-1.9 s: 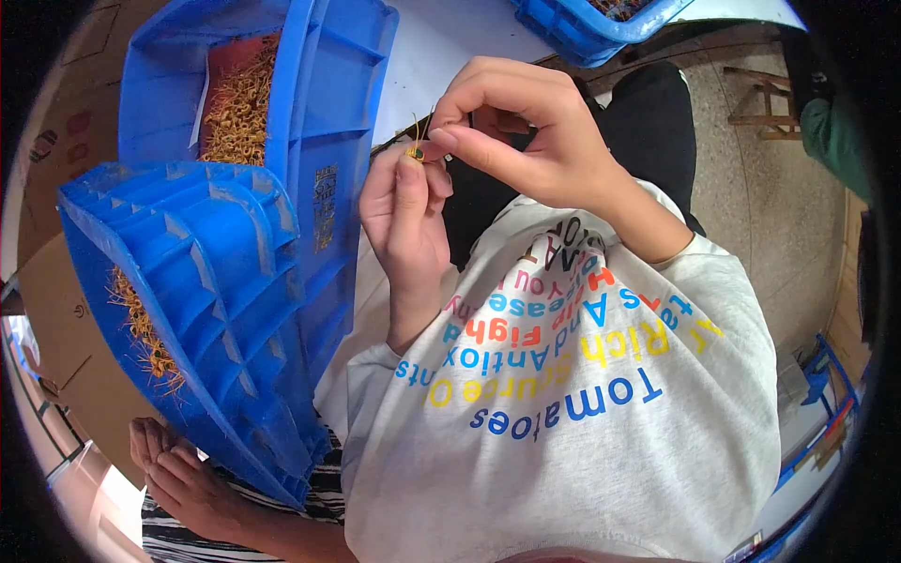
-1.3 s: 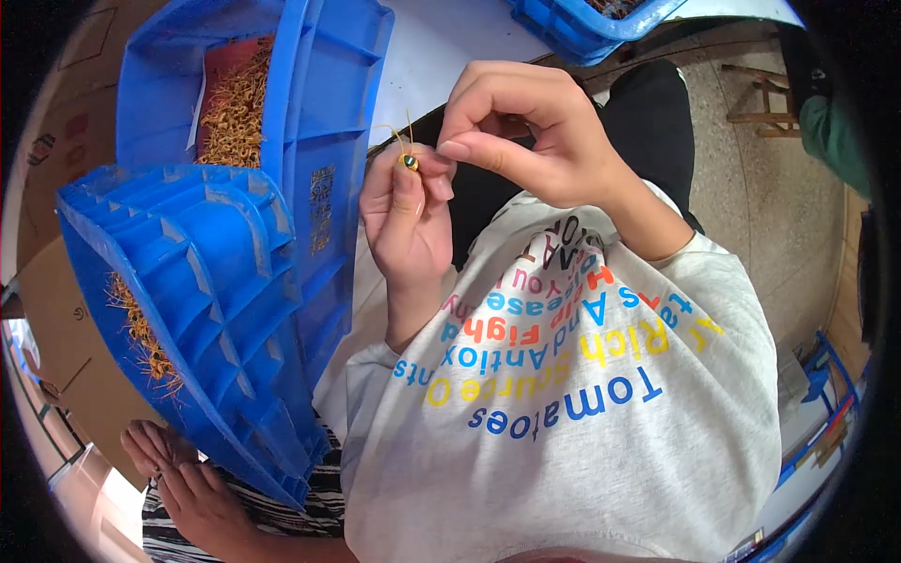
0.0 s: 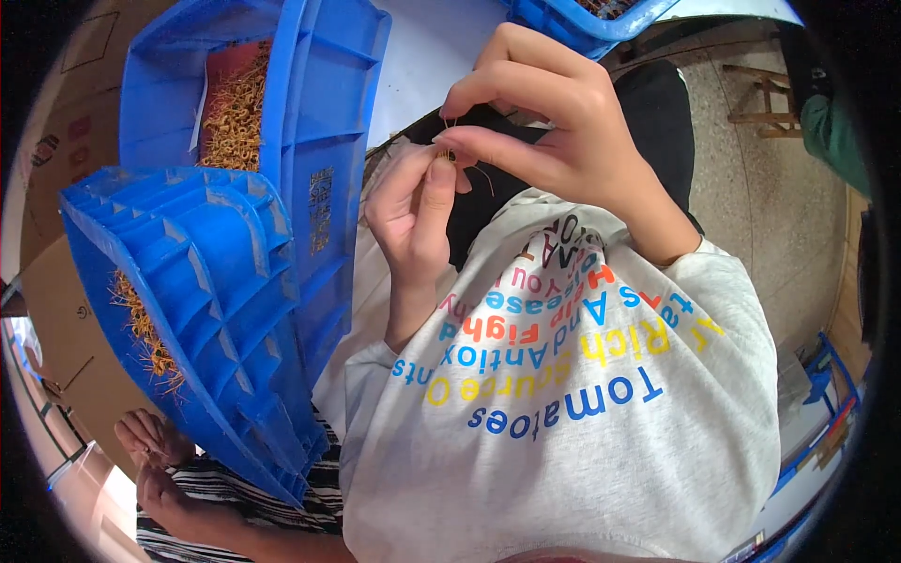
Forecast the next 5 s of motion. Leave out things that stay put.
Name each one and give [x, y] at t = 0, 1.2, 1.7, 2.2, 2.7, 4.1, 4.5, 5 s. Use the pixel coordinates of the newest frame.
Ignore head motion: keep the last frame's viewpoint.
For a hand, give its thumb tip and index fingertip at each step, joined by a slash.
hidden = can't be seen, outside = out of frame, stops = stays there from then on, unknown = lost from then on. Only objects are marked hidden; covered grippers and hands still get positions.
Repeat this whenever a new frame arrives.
small yellow wire-wound ring coil: [445, 156] [449, 172] [412, 154] [426, 138] [428, 128] [422, 162] [410, 154] [429, 148]
left hand: [442, 170]/[452, 136] [437, 179]/[464, 182] [404, 164]/[438, 156] [420, 150]/[442, 141] [419, 138]/[444, 137] [415, 169]/[418, 161] [407, 170]/[406, 157] [419, 157]/[417, 158]
right hand: [461, 127]/[466, 116] [469, 141]/[469, 141] [464, 132]/[461, 126] [454, 132]/[456, 135] [462, 131]/[471, 133] [472, 147]/[480, 148] [462, 136]/[469, 137] [496, 136]/[486, 117]

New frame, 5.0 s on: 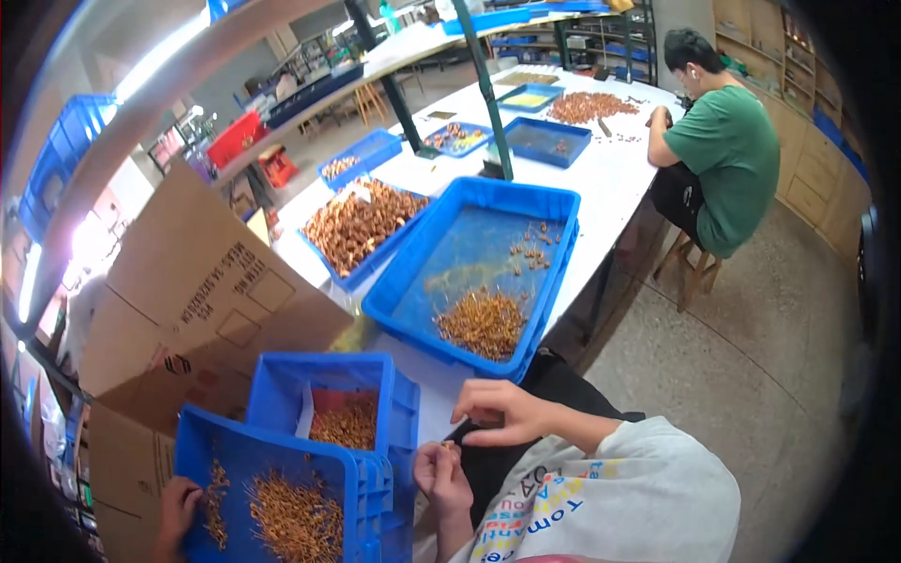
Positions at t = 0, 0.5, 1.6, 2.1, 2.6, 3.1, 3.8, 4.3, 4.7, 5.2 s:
small yellow wire-wound ring coil: [446, 446] [460, 431] [446, 434] [452, 439] [467, 448] [465, 447] [468, 460] [460, 465] [466, 464] [470, 461]
left hand: [443, 451]/[441, 452] [457, 435]/[457, 435] [443, 440]/[444, 437] [449, 443]/[452, 443] [468, 460]/[465, 455] [461, 452]/[464, 440] [459, 467]/[464, 451] [451, 465]/[456, 467] [456, 465]/[463, 463] [460, 466]/[461, 469]
right hand: [470, 430]/[463, 423] [472, 431]/[472, 431] [473, 420]/[467, 411] [468, 430]/[469, 429] [468, 431]/[470, 435] [462, 432]/[465, 434] [464, 451]/[469, 452] [458, 450]/[459, 450] [464, 453]/[464, 455] [468, 450]/[467, 451]

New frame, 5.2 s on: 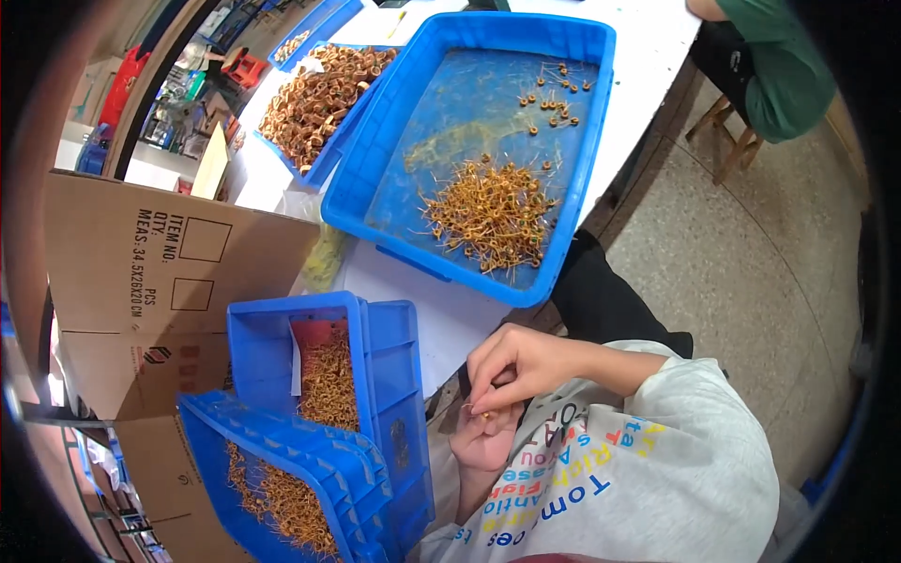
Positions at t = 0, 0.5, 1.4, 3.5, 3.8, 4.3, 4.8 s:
small yellow wire-wound ring coil: [487, 414] [494, 397] hidden [489, 414] [468, 224] [458, 182] hidden
left hand: [477, 414]/[479, 416] [483, 403]/[501, 381] [487, 415]/[503, 384] [515, 425]/[521, 418] [538, 389]/[549, 383] [514, 383]/[525, 377] [512, 381]/[523, 375]
right hand: [482, 408]/[481, 409] [496, 385]/[491, 388] [497, 392]/[496, 396] [501, 401]/[499, 402] [481, 241]/[477, 237] [462, 189]/[459, 182] [436, 223]/[418, 207]

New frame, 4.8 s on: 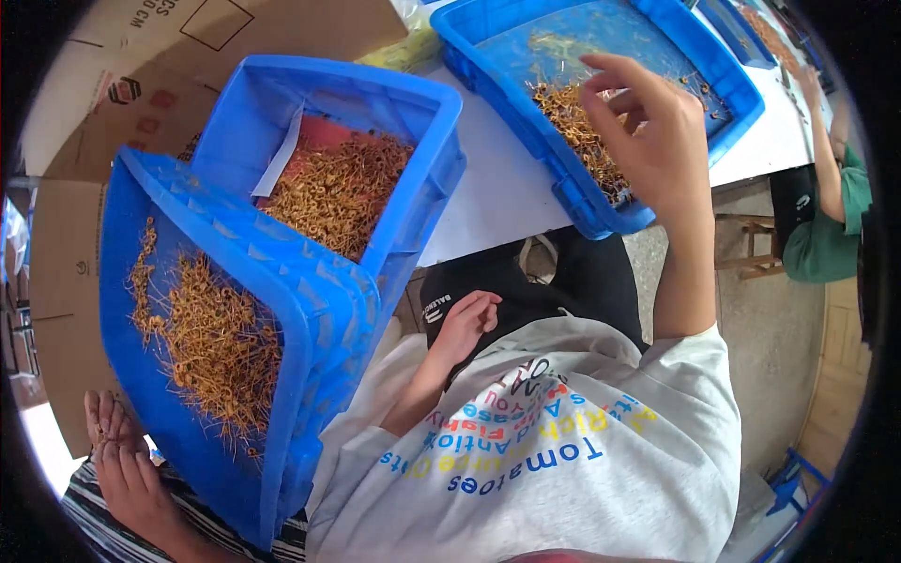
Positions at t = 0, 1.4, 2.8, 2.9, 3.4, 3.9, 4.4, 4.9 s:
small yellow wire-wound ring coil: hidden hidden [446, 277] [427, 268] [443, 276] [473, 295] [450, 270] [470, 267]
left hand: [485, 300]/[498, 300] [488, 294]/[499, 295] [415, 278]/[453, 283] [408, 273]/[451, 283] [430, 277]/[462, 305] [462, 295]/[482, 323] [437, 277]/[461, 273] [455, 270]/[483, 282]
right hand: [592, 99]/[587, 73] [317, 133]/[325, 123] [481, 270]/[473, 275] [478, 268]/[474, 273] [485, 276]/[484, 281] [486, 265]/[488, 269] [490, 264]/[485, 257] [497, 257]/[491, 259]

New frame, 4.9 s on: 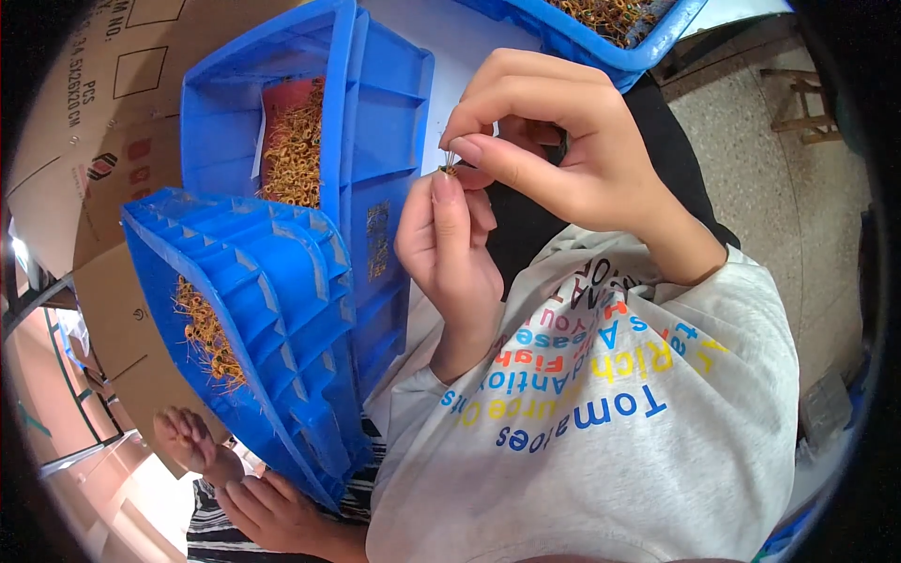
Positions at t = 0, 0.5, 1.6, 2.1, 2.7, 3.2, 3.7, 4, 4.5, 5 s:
small yellow wire-wound ring coil: [446, 170] [452, 167] [442, 157] [480, 158] [459, 201] [482, 205] [452, 182] [451, 184] [452, 202] [446, 210]
left hand: [434, 179]/[477, 182] [438, 182]/[487, 188] [439, 172]/[472, 178] [489, 175]/[498, 176] [451, 212]/[488, 210] [463, 219]/[498, 213] [445, 199]/[469, 190] [452, 196]/[475, 191] [441, 213]/[456, 191] [443, 220]/[463, 204]
right hand: [471, 148]/[462, 152] [471, 144]/[466, 148] [481, 162]/[481, 160] [491, 142]/[491, 141] [487, 137]/[482, 137] [474, 164]/[466, 171] [482, 174]/[471, 166] [477, 186]/[475, 178] [479, 198]/[483, 188] [490, 170]/[500, 164]

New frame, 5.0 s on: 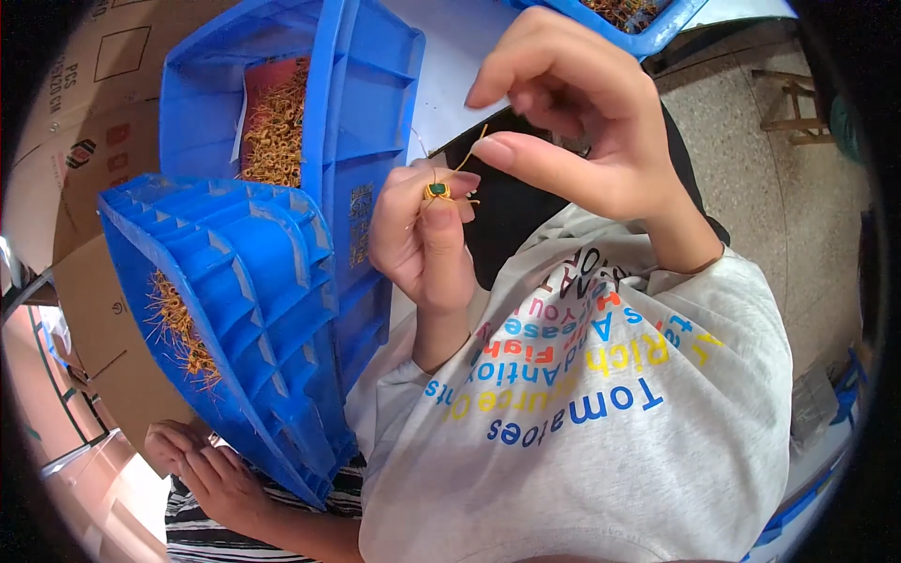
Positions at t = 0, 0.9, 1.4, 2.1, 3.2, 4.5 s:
small yellow wire-wound ring coil: [438, 190] [468, 198] [503, 206] hidden [463, 170] [453, 171]
left hand: [435, 201]/[456, 184] [472, 208]/[485, 191] [504, 217]/[519, 203] [486, 230]/[522, 240] [472, 176]/[452, 156] [453, 175]/[441, 164]
right hand: [488, 148]/[499, 142] [505, 150]/[505, 152] [503, 171]/[507, 174] [498, 129]/[501, 144] [460, 142]/[465, 148] [482, 149]/[481, 146]

